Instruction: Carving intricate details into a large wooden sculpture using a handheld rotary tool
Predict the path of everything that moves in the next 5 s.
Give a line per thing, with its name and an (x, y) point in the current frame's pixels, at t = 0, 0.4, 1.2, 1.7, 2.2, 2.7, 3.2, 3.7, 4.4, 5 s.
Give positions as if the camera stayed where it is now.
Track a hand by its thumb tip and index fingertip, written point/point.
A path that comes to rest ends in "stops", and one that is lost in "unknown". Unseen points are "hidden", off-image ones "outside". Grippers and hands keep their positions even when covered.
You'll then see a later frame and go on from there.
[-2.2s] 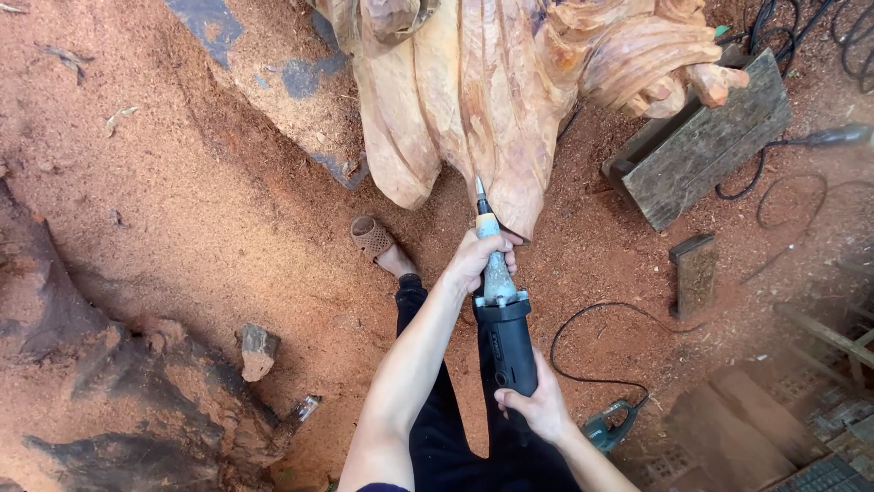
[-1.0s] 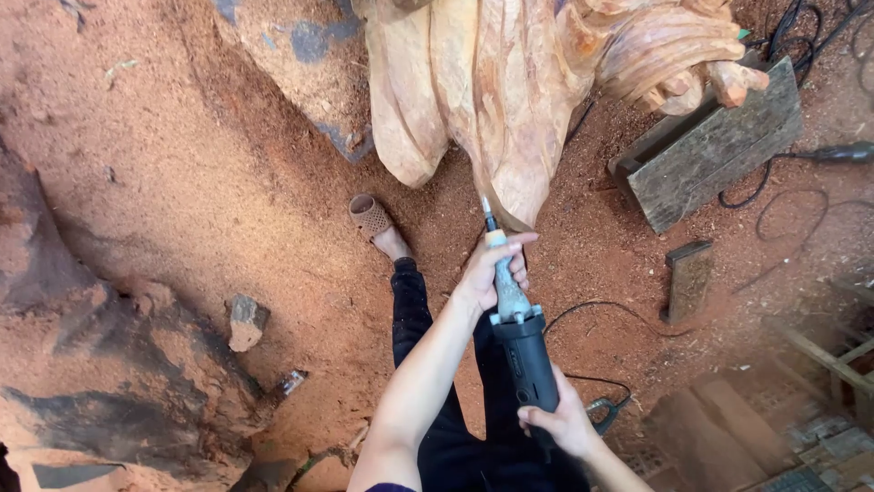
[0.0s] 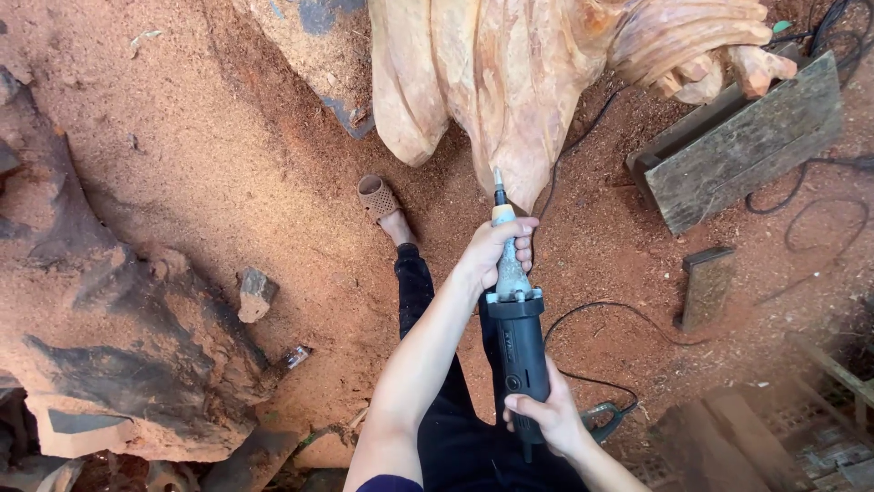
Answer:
black and silver rotary grinder: (515, 310) (512, 306) (524, 349) (488, 391) (546, 413) (778, 303) (740, 221) (819, 169) (816, 177) (682, 233)
left hand: (531, 233)/(537, 222) (523, 234)/(539, 222) (502, 277)/(505, 273) (434, 350)/(430, 347) (476, 397)/(479, 394) (741, 216)/(746, 205) (745, 131)/(719, 116) (753, 98)/(773, 77) (770, 98)/(785, 88) (652, 154)/(603, 145)
right hand: (508, 400)/(518, 359) (503, 391)/(516, 353) (558, 430)/(538, 372) (618, 444)/(604, 427) outside (873, 383)/(821, 305) (771, 299)/(782, 239) outside outside (735, 299)/(721, 223)

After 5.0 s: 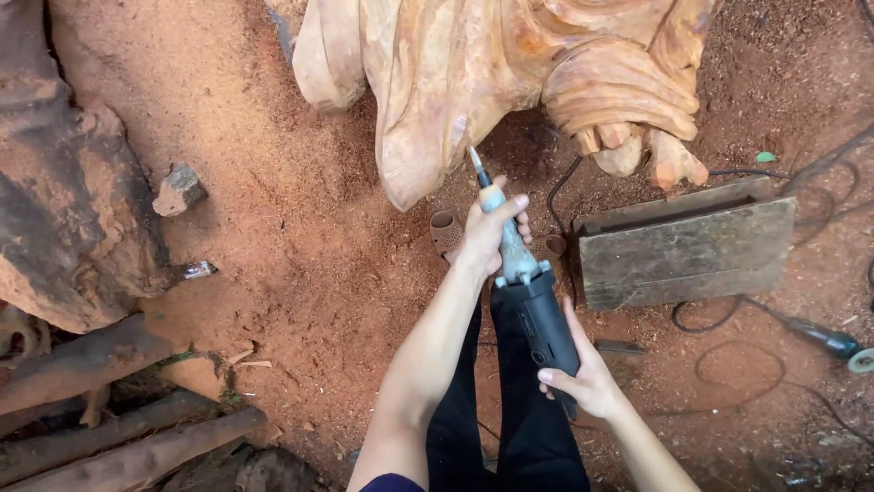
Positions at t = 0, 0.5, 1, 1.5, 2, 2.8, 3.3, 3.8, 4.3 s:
black and silver rotary grinder: (527, 290) (502, 215) (500, 147) (491, 175) (489, 193) (485, 220) (482, 235) (479, 250) (467, 273)
left hand: (526, 200)/(504, 177) (521, 103)/(513, 113) (530, 45)/(516, 55) (517, 82)/(508, 85) (512, 104)/(504, 108) (504, 137)/(498, 141) (501, 151)/(495, 156) (498, 168)/(492, 171) (486, 193)/(473, 195)
right hand: (540, 371)/(568, 297) (508, 317)/(541, 238) (493, 256)/(535, 175) (482, 277)/(523, 194) (481, 292)/(519, 212) (482, 316)/(515, 237) (481, 331)/(511, 253) (478, 349)/(507, 270) (462, 367)/(502, 291)

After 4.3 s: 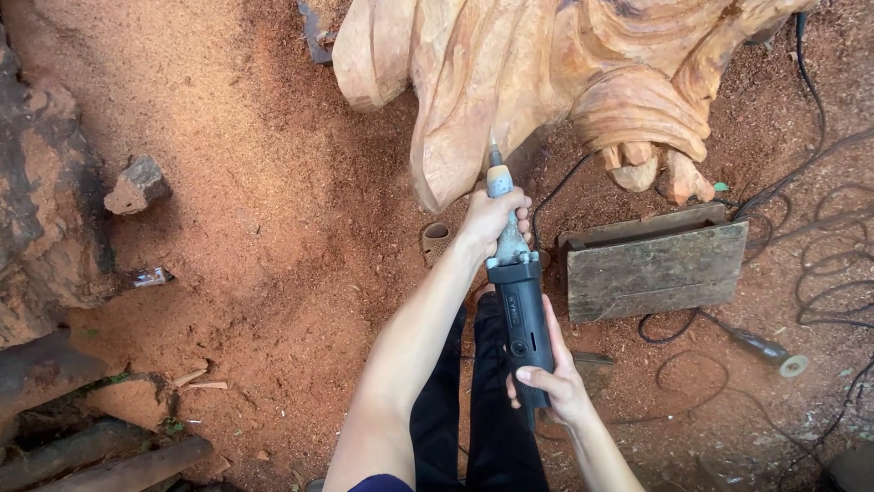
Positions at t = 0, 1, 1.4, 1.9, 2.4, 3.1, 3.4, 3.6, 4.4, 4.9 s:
black and silver rotary grinder: (515, 277) (508, 285) (501, 267) (501, 258) (502, 256) (503, 255) (518, 262) (536, 263) (589, 269) (628, 337)
left hand: (532, 201)/(521, 202) (518, 229)/(517, 205) (511, 225)/(510, 199) (505, 217)/(501, 190) (503, 213)/(500, 189) (502, 208)/(497, 186) (531, 209)/(527, 195) (553, 217)/(552, 196) (597, 219)/(597, 215) (624, 246)/(621, 266)
right hand: (518, 371)/(547, 296) (514, 351)/(528, 291) (508, 321)/(516, 267) (511, 308)/(520, 260) (515, 305)/(523, 259) (519, 309)/(525, 263) (523, 322)/(538, 277) (538, 317)/(550, 269) (607, 328)/(612, 270) (635, 424)/(652, 365)

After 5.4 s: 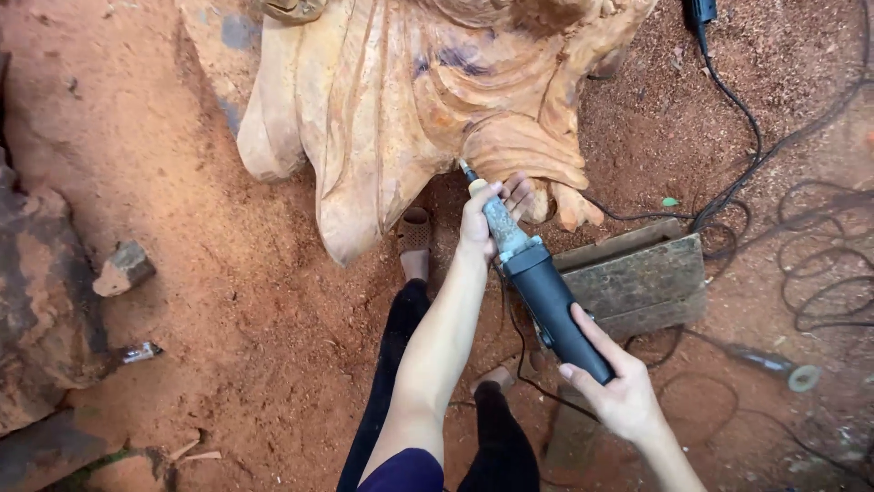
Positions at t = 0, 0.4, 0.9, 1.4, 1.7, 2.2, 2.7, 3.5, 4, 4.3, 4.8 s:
black and silver rotary grinder: (530, 265) (526, 254) (529, 253) (532, 252) (533, 252) (536, 251) (535, 252) (531, 249) (533, 246) (536, 240) (531, 239)
left hand: (500, 186)/(505, 194) (501, 186)/(520, 180) (501, 186)/(513, 184) (500, 187)/(503, 191) (500, 188)/(505, 190) (502, 186)/(522, 176) (500, 187)/(518, 180) (495, 172)/(508, 164) (493, 178)/(494, 179) (498, 176)/(495, 174) (493, 170)/(494, 169)
right hand: (565, 370)/(577, 310) (559, 357)/(572, 295) (568, 353)/(578, 291) (576, 350)/(583, 291) (578, 349)/(584, 292) (583, 344)/(588, 288) (584, 341)/(589, 288) (576, 334)/(588, 281) (582, 326)/(589, 270) (589, 319)/(593, 262) (581, 316)/(586, 260)

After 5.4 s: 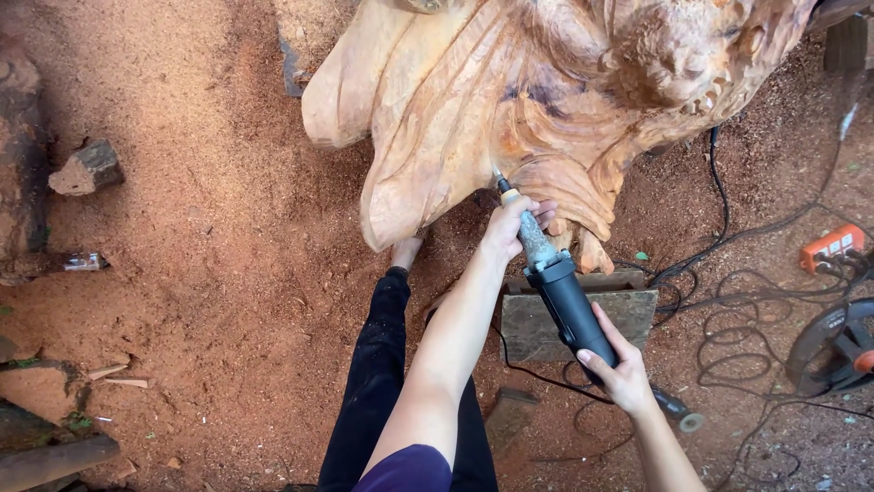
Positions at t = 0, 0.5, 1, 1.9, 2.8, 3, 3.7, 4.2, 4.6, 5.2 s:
black and silver rotary grinder: (553, 276) (554, 277) (554, 279) (549, 280) (534, 287) (523, 293) (534, 291) (533, 288) (528, 285) (488, 319)
left hand: (539, 207)/(534, 204) (539, 208)/(540, 203) (540, 210)/(537, 208) (539, 213)/(541, 212) (535, 219)/(534, 216) (526, 224)/(534, 220) (528, 220)/(519, 216) (524, 216)/(519, 212) (525, 211)/(514, 211) (504, 230)/(499, 234)
right hand: (580, 354)/(595, 305) (580, 357)/(596, 306) (581, 357)/(595, 308) (572, 363)/(592, 315) (545, 373)/(572, 326) (533, 376)/(559, 332) (549, 373)/(569, 327) (551, 370)/(571, 321) (543, 369)/(561, 324) (498, 417)/(517, 363)

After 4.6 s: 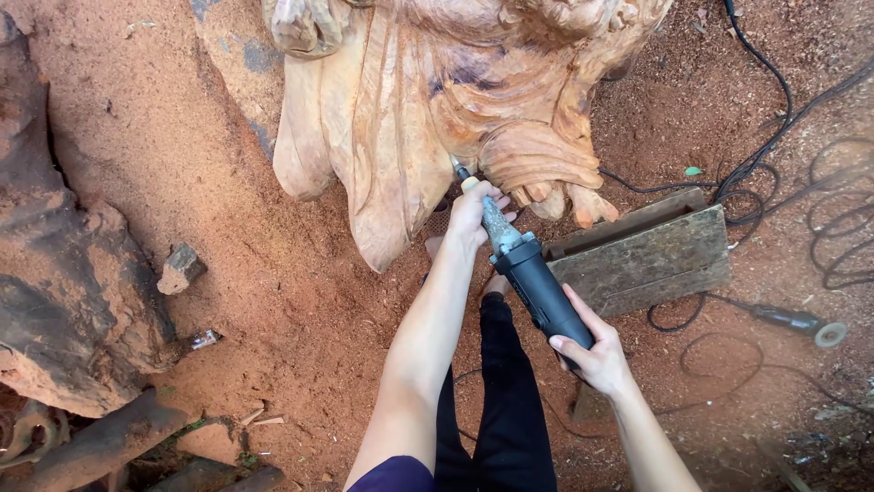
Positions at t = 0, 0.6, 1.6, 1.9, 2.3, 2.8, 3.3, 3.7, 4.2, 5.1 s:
black and silver rotary grinder: (522, 262) (480, 311) (533, 248) (535, 248) (538, 250) (543, 324) (534, 322) (514, 327) (502, 289) (497, 266)
left hand: (500, 189)/(495, 191) (472, 221)/(470, 226) (504, 179)/(503, 183) (507, 180)/(505, 182) (509, 182)/(505, 187) (545, 241)/(545, 236) (534, 243)/(534, 235) (524, 248)/(531, 243) (513, 214)/(512, 206) (519, 191)/(515, 191)
right hand: (552, 343)/(560, 293) (509, 402)/(525, 344) (576, 323)/(583, 278) (579, 323)/(584, 278) (580, 325)/(585, 282) (565, 418)/(585, 357) (561, 414)/(583, 358) (525, 422)/(551, 360) (505, 372)/(538, 317) (488, 349)/(530, 298)

